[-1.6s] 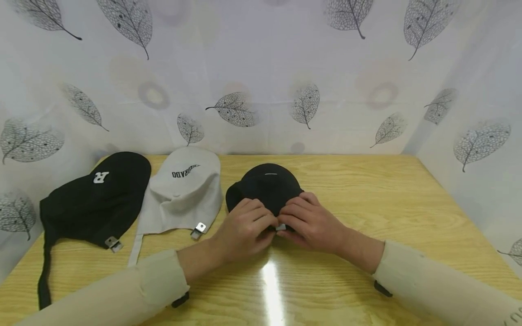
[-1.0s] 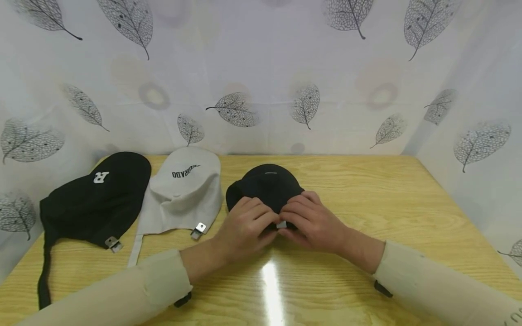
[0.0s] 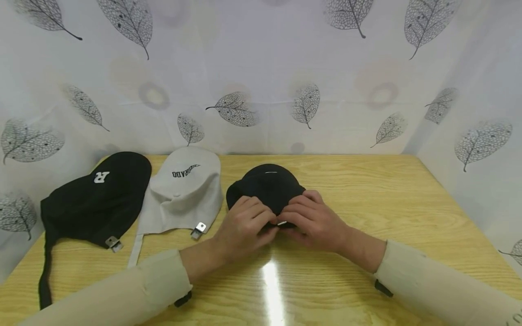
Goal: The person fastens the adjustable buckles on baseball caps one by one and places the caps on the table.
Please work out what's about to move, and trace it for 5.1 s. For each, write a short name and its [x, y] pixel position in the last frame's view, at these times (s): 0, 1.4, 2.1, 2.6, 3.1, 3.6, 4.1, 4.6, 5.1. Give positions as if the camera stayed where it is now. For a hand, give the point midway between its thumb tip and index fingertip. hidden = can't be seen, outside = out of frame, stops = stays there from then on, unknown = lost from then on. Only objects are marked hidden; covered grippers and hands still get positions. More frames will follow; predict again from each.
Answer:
left hand: [275, 224] [260, 220] [258, 217] [257, 217] [259, 216] [262, 220] [263, 228] [262, 231] [240, 228]

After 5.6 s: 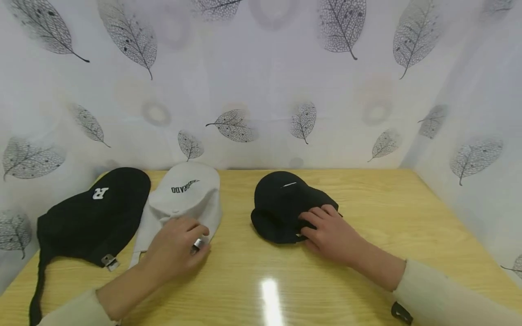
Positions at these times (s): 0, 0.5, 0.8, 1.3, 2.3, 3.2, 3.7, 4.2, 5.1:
black cap with small white lettering: [290, 206] [311, 202] [325, 198] [351, 196] [358, 199] stops
white COLORADO baseball cap: [184, 206] [183, 207] [183, 206] [184, 208] [233, 218] [247, 219] stops
left hand: [208, 240] [203, 247] [204, 246] [211, 248] [263, 262] [233, 274] [210, 283] [217, 304] [255, 294]
right hand: [303, 236] [330, 228] [341, 226] [353, 226] [301, 241] [274, 264] [274, 274] [271, 274] [276, 269]

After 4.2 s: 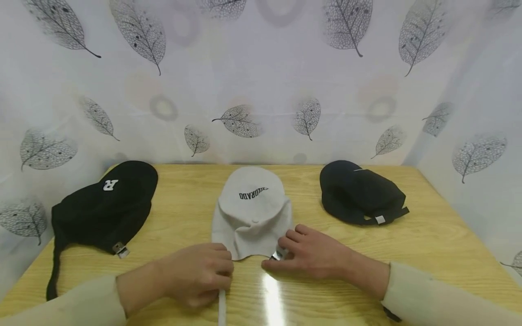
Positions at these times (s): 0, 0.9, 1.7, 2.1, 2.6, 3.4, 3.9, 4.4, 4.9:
left hand: [223, 291] [258, 282] [261, 287] [269, 286] [271, 291] [240, 281] [223, 279] [243, 256] [255, 250]
right hand: [274, 264] [279, 259] [276, 261] [274, 259] [276, 258] [275, 259] [276, 260] [277, 257] [281, 250]

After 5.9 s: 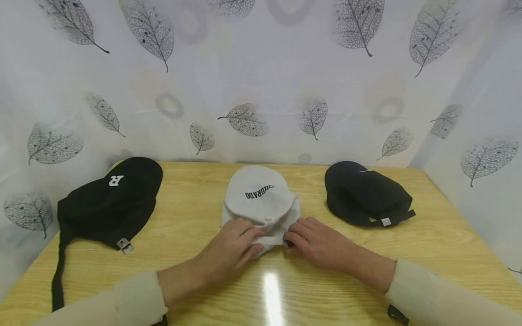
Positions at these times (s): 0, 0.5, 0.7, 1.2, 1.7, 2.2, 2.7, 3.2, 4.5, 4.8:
left hand: [263, 242] [265, 247] [266, 249] [272, 249] [267, 249] [268, 249] [267, 249] [268, 249] [275, 248] [274, 250]

